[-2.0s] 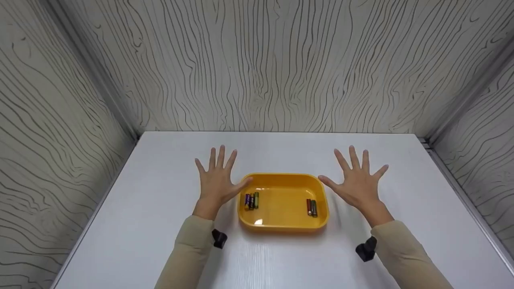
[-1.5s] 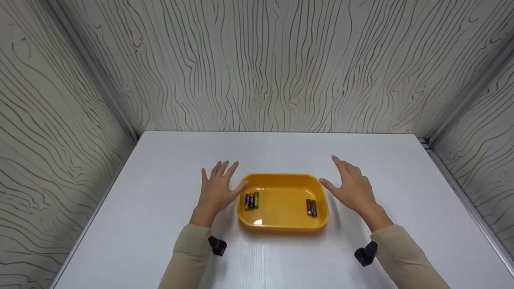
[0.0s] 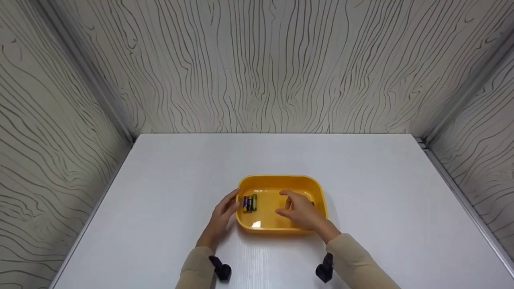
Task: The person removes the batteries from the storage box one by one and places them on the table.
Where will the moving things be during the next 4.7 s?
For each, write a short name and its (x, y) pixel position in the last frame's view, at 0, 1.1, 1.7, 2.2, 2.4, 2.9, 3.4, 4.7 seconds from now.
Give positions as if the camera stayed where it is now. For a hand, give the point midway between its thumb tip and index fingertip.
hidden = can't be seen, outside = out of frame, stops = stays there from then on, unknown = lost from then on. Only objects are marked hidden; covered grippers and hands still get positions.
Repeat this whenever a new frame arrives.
green battery: (255, 202) (255, 202) (254, 203) (255, 202) (255, 203) (257, 203) (260, 201) (296, 201)
right hand: (284, 209) (262, 210) (260, 209) (260, 210) (260, 213) (261, 211) (264, 209) (300, 209)

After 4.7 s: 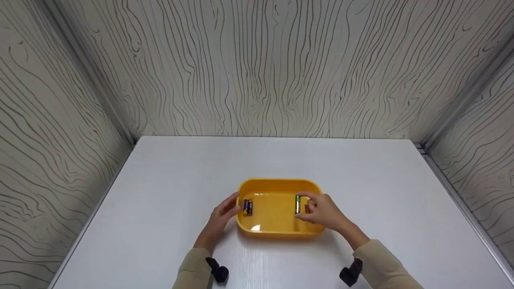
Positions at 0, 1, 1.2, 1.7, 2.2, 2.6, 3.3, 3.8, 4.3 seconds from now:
green battery: (297, 205) (324, 202) (328, 202) (333, 206) (334, 211) stops
right hand: (301, 213) (328, 211) (332, 212) (338, 215) (338, 219) (337, 221) (337, 221) (337, 219) (331, 208)

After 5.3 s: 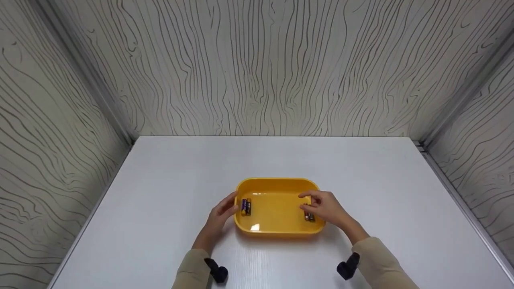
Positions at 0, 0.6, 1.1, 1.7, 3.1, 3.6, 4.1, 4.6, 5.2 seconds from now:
black and orange battery: (248, 207) (248, 207) (248, 207) (248, 207) (249, 207) (250, 206) (250, 206) (255, 206) (266, 204)
right hand: (305, 209) (288, 212) (273, 217) (261, 219) (253, 214) (253, 215) (255, 214) (259, 214) (268, 211)

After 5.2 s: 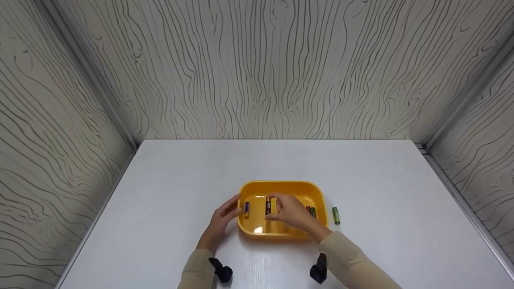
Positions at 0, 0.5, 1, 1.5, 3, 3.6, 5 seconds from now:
black and orange battery: (268, 206) (280, 205) (295, 204) (307, 205) (341, 213) stops
right hand: (271, 213) (282, 214) (297, 211) (310, 213) (344, 220) (345, 222) (343, 213)

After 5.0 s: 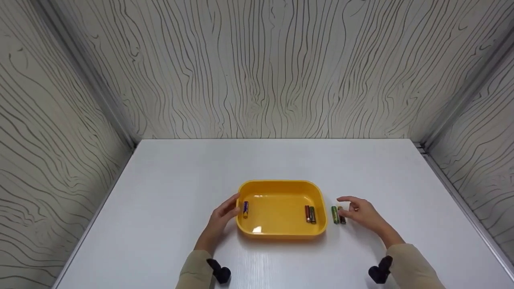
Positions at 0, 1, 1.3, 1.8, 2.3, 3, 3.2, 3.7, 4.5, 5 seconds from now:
right hand: (342, 212) (312, 210) (302, 212) (285, 217) (274, 218) (258, 217) (255, 217) (255, 215) (250, 219) (251, 223)

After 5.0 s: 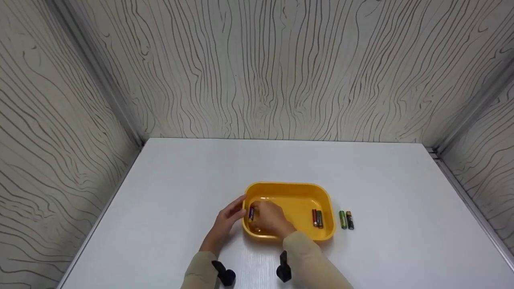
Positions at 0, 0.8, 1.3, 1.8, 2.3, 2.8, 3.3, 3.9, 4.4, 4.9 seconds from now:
blue and yellow battery: (251, 214) (264, 215) (279, 212) (294, 211) (313, 207) (331, 207) (345, 210) (357, 217) stops
right hand: (257, 226) (268, 223) (284, 219) (299, 219) (317, 216) (335, 215) (349, 217) (360, 224) stops

